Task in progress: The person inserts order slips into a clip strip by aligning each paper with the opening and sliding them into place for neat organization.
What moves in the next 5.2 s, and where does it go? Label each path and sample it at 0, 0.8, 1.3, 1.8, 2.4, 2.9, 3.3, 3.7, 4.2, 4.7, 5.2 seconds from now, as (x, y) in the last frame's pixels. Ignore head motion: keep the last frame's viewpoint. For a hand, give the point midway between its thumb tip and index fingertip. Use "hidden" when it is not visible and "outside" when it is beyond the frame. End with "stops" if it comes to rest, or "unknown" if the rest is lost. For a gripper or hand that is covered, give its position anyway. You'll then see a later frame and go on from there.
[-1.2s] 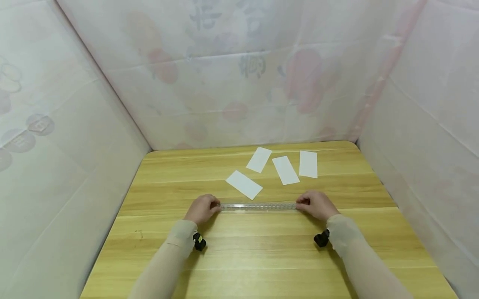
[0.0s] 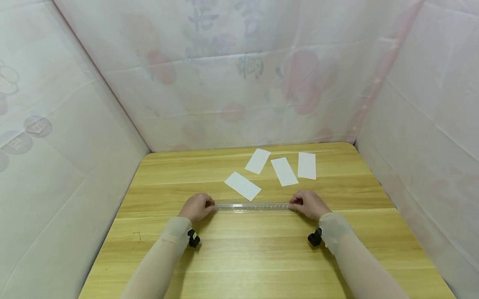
white paper order slip: (243, 186) (243, 186) (243, 186) (244, 187) (242, 186) (240, 186) (238, 185) (236, 184) (226, 182) (219, 182) (216, 185)
left hand: (222, 208) (233, 183) (240, 184) (241, 186) (238, 184) (233, 184) (230, 183) (227, 183) (219, 179) (214, 178) (212, 179)

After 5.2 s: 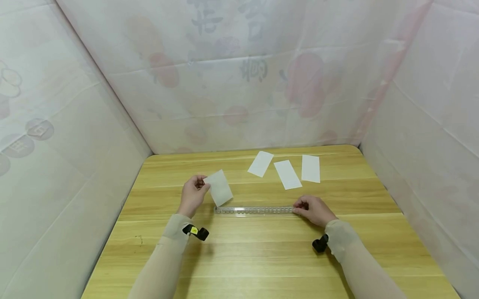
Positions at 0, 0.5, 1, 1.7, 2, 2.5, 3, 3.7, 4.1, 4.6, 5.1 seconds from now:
clear ticket clip strip: (255, 210) (256, 210) (255, 210) (255, 210) (255, 210) (255, 210) (255, 209) (254, 211) (249, 210) (245, 211) (249, 208)
white paper order slip: (219, 188) (221, 191) (214, 203) (211, 211) (215, 218) (216, 218) (219, 224) (220, 229) stops
left hand: (214, 182) (215, 183) (212, 188) (210, 196) (214, 201) (212, 204) (214, 211) (217, 212) stops
right hand: (302, 211) (302, 211) (302, 211) (302, 211) (302, 211) (302, 211) (302, 210) (302, 212) (295, 209) (288, 212) (295, 209)

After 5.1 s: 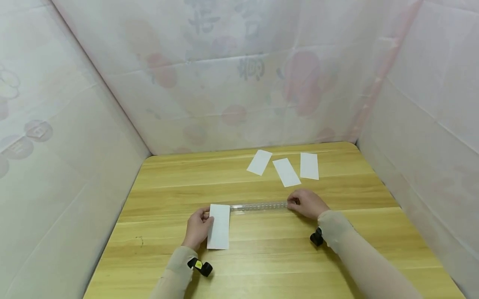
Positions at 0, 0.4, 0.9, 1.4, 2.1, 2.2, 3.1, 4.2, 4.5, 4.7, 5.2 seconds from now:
clear ticket clip strip: (249, 207) (249, 204) (253, 198) stops
white paper order slip: (219, 227) (220, 224) (226, 221) (224, 221) (223, 219) stops
right hand: (295, 207) (293, 202) (291, 200) (291, 200) (291, 200) (291, 200) (290, 201) (290, 200) (295, 197) (300, 196) (301, 198)

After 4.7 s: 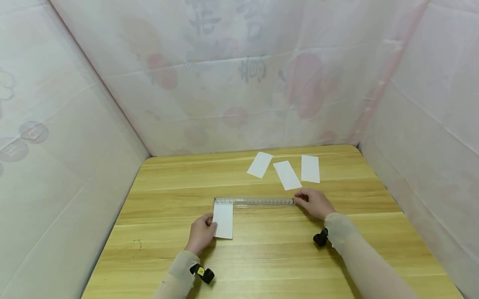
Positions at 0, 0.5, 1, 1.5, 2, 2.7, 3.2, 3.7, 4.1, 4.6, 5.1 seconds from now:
white paper order slip: (223, 219) (223, 219) (224, 220) (226, 219) (227, 220) (230, 219) (233, 218) stops
left hand: (221, 220) (221, 218) (223, 218) (225, 218) (226, 218) (230, 217) (232, 217) stops

